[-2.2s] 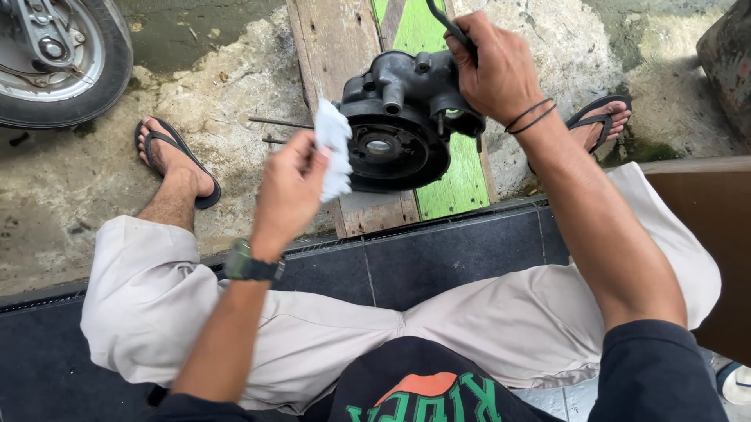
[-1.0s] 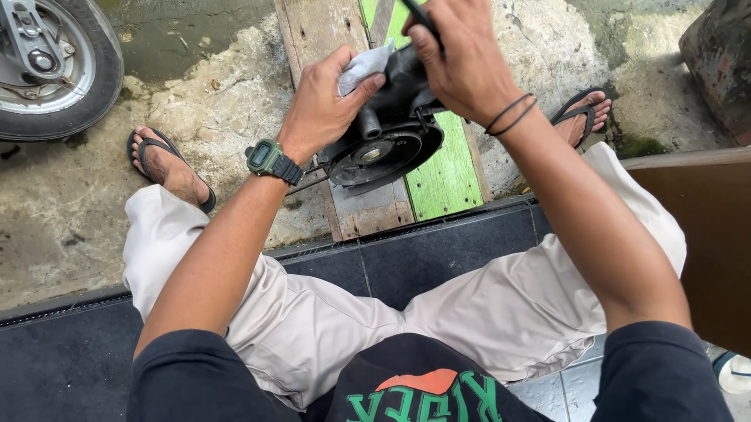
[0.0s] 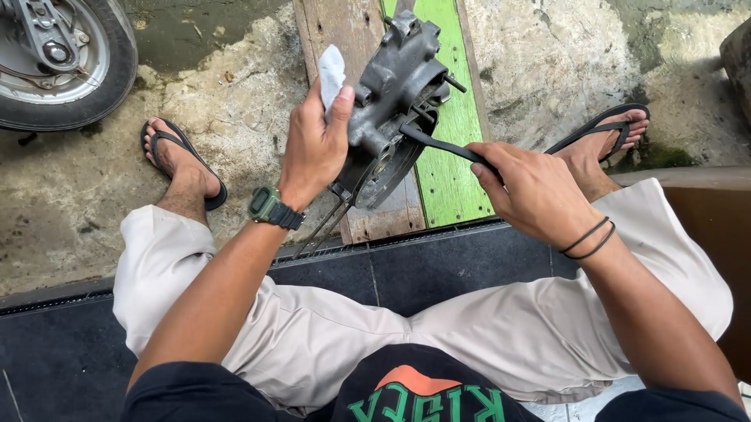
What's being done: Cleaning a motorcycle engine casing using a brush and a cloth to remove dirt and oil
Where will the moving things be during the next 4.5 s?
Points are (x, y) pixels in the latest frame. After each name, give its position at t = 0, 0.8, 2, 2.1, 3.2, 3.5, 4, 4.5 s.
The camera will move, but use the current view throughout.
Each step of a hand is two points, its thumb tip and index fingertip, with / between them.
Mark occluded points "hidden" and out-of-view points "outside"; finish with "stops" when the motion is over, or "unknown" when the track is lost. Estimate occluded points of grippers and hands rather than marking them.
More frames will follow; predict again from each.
gray metal engine casing: (390, 105) (393, 120) (383, 124) (382, 125) (385, 99) (399, 78) (396, 80) (389, 86)
black cleaning brush: (458, 150) (451, 32) (427, 27) (426, 27) (452, 130) (458, 109) (434, 126) (427, 141)
small white cloth: (331, 75) (339, 77) (348, 62) (350, 75) hidden hidden hidden hidden
left hand: (347, 95)/(339, 64) (348, 98)/(362, 111) (342, 80)/(334, 85) (343, 83)/(341, 94) (354, 92)/(362, 109) (367, 70)/(371, 93) (360, 76)/(366, 94) (344, 95)/(364, 113)
right hand: (474, 170)/(471, 148) (448, 42)/(436, 32) (428, 37)/(410, 33) (429, 36)/(410, 32) (467, 145)/(463, 126) (470, 125)/(471, 110) (448, 143)/(447, 123) (444, 157)/(440, 142)

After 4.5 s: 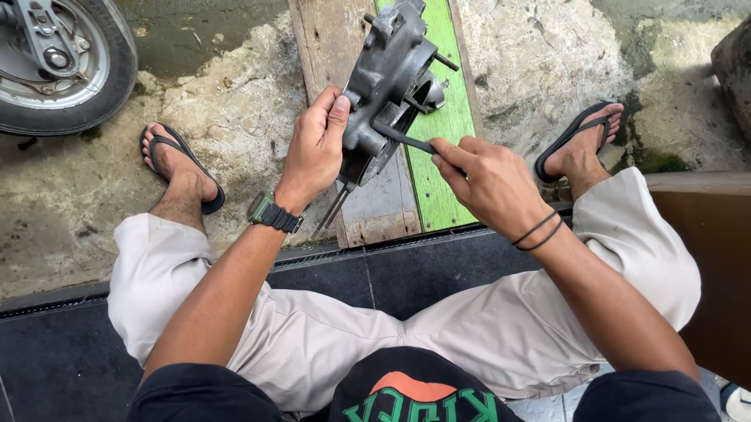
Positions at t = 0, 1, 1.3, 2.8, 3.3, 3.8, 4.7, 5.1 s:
black cleaning brush: (420, 145) (425, 143) (442, 116) (446, 103) (424, 125) (447, 101) (441, 121) (419, 140)
left hand: (338, 101)/(358, 118) (326, 111)/(344, 128) (328, 111)/(348, 127) (344, 106)/(353, 123) (338, 106)/(359, 123) (338, 108)/(357, 126) (336, 109)/(357, 127) (330, 108)/(351, 124)
right hand: (437, 162)/(433, 147) (447, 157)/(438, 146) (461, 119)/(451, 112) (454, 107)/(455, 93) (434, 126)/(431, 121) (459, 106)/(463, 101) (449, 129)/(454, 125) (433, 146)/(434, 143)

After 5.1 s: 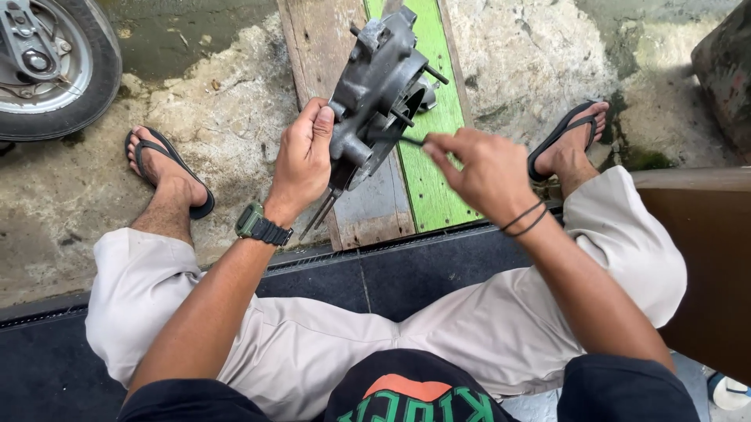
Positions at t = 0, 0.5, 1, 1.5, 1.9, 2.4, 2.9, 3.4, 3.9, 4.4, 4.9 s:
black cleaning brush: (413, 142) (418, 134) (435, 118) (411, 143) (428, 128) (406, 155) (435, 120) (408, 148) (426, 123) (421, 130) (404, 143)
left hand: (324, 111)/(345, 127) (327, 109)/(347, 127) (325, 112)/(344, 129) (324, 109)/(345, 128) (336, 107)/(349, 114) (343, 115)/(354, 125) (349, 119)/(347, 129) (358, 126)/(349, 125) stops
right hand: (427, 148)/(428, 145) (429, 142)/(425, 138) (446, 127)/(451, 124) (429, 151)/(429, 144) (442, 138)/(441, 134) (421, 167)/(420, 157) (445, 132)/(447, 123) (424, 158)/(425, 150) (439, 134)/(440, 130) (436, 139)/(436, 138) (422, 157)/(422, 151)

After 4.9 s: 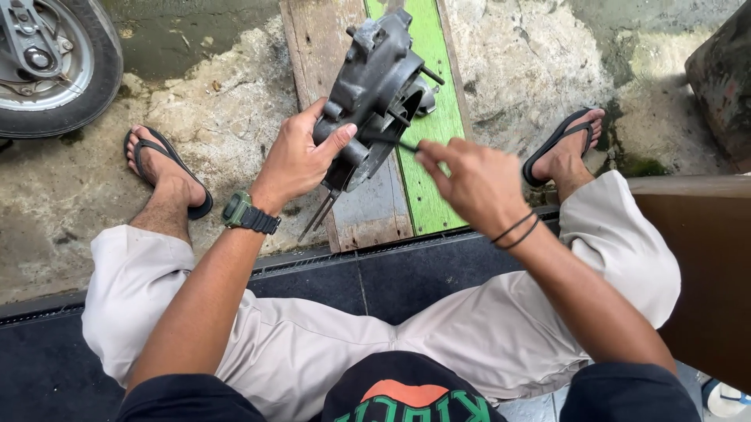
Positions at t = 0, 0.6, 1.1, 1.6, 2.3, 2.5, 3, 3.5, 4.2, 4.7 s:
gray metal engine casing: (371, 98) (375, 102) (372, 100) (375, 99) (377, 108) (379, 108) (382, 109) (383, 103) (371, 94) (361, 88)
black cleaning brush: (405, 144) (412, 143) (433, 124) (418, 137) (439, 125) (407, 150) (416, 151) (400, 163) (422, 151) (396, 150)
left hand: (356, 124)/(354, 123) (358, 124)/(358, 121) (355, 125)/(354, 120) (362, 129)/(360, 127) (351, 133)/(349, 132) (354, 127)/(352, 126) (349, 129)/(346, 129) (366, 134)/(364, 129) (360, 119)/(358, 114) (358, 94)/(353, 84)
right hand: (422, 159)/(423, 153) (426, 155)/(429, 150) (443, 133)/(448, 128) (431, 146)/(431, 142) (438, 132)/(455, 125) (418, 158)/(435, 155) (427, 159)/(439, 159) (414, 165)/(429, 191) (443, 151)/(444, 167) (408, 162)/(410, 145)

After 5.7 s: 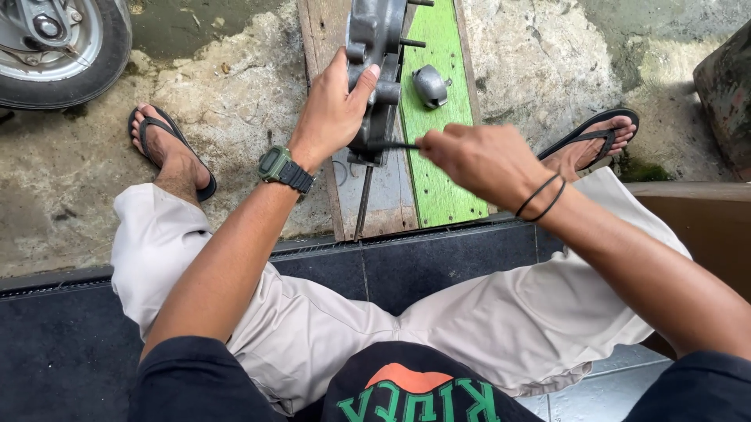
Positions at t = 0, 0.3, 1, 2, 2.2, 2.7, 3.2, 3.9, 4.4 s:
gray metal engine casing: (375, 63) (379, 64) (376, 59) (381, 59) (385, 61) (391, 60) (384, 57) (380, 57) (378, 55)
black cleaning brush: (405, 145) (423, 115) (415, 126) (411, 146) (425, 109) (428, 108) (417, 145) (407, 146) (402, 164)
left hand: (377, 67)/(350, 44) (383, 74)/(357, 50) (379, 66)/(362, 71) (381, 67)/(353, 43) (386, 64)/(357, 40) (393, 66)/(366, 39) (386, 59)/(368, 70) (382, 56)/(369, 69) (379, 56)/(366, 69)
right hand: (426, 155)/(435, 150) (445, 123)/(445, 117) (430, 136)/(443, 130) (426, 150)/(440, 145) (441, 112)/(462, 116) (439, 109)/(450, 104) (433, 158)/(450, 161) (417, 156)/(423, 188) (412, 173)/(416, 198)

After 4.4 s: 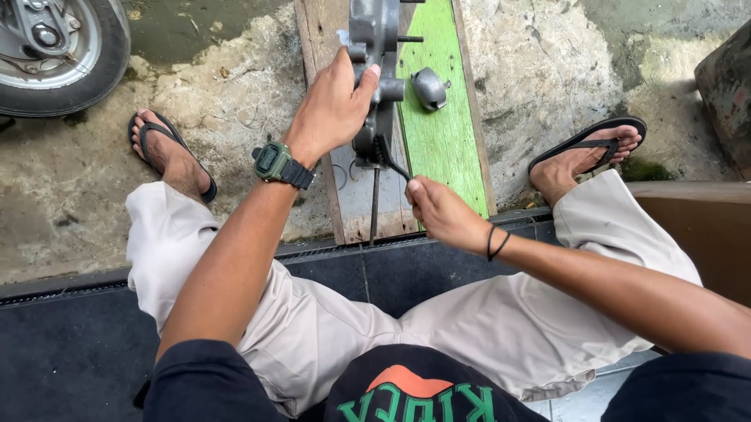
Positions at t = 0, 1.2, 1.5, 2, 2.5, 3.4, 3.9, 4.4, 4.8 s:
gray metal engine casing: (374, 63) (384, 68) stops
black cleaning brush: (400, 171) (415, 127) (415, 126) (417, 130) (403, 165) (403, 165) (415, 140) (416, 137) (419, 136)
left hand: (375, 65)/(363, 77) (380, 70)/(378, 77) (380, 72)/(376, 79) (382, 77)/(372, 87) (378, 77)/(371, 81) (381, 78)/(368, 88) (383, 79)/(373, 89) (383, 79)/(371, 87) (386, 80)/(377, 80)
right hand: (410, 181)/(414, 205) (430, 146)/(445, 142) (437, 146)/(451, 145) (434, 145)/(450, 145) (414, 177)/(432, 173) (417, 176)/(436, 173) (432, 157)/(446, 162) (435, 154)/(447, 155) (438, 155)/(451, 160)

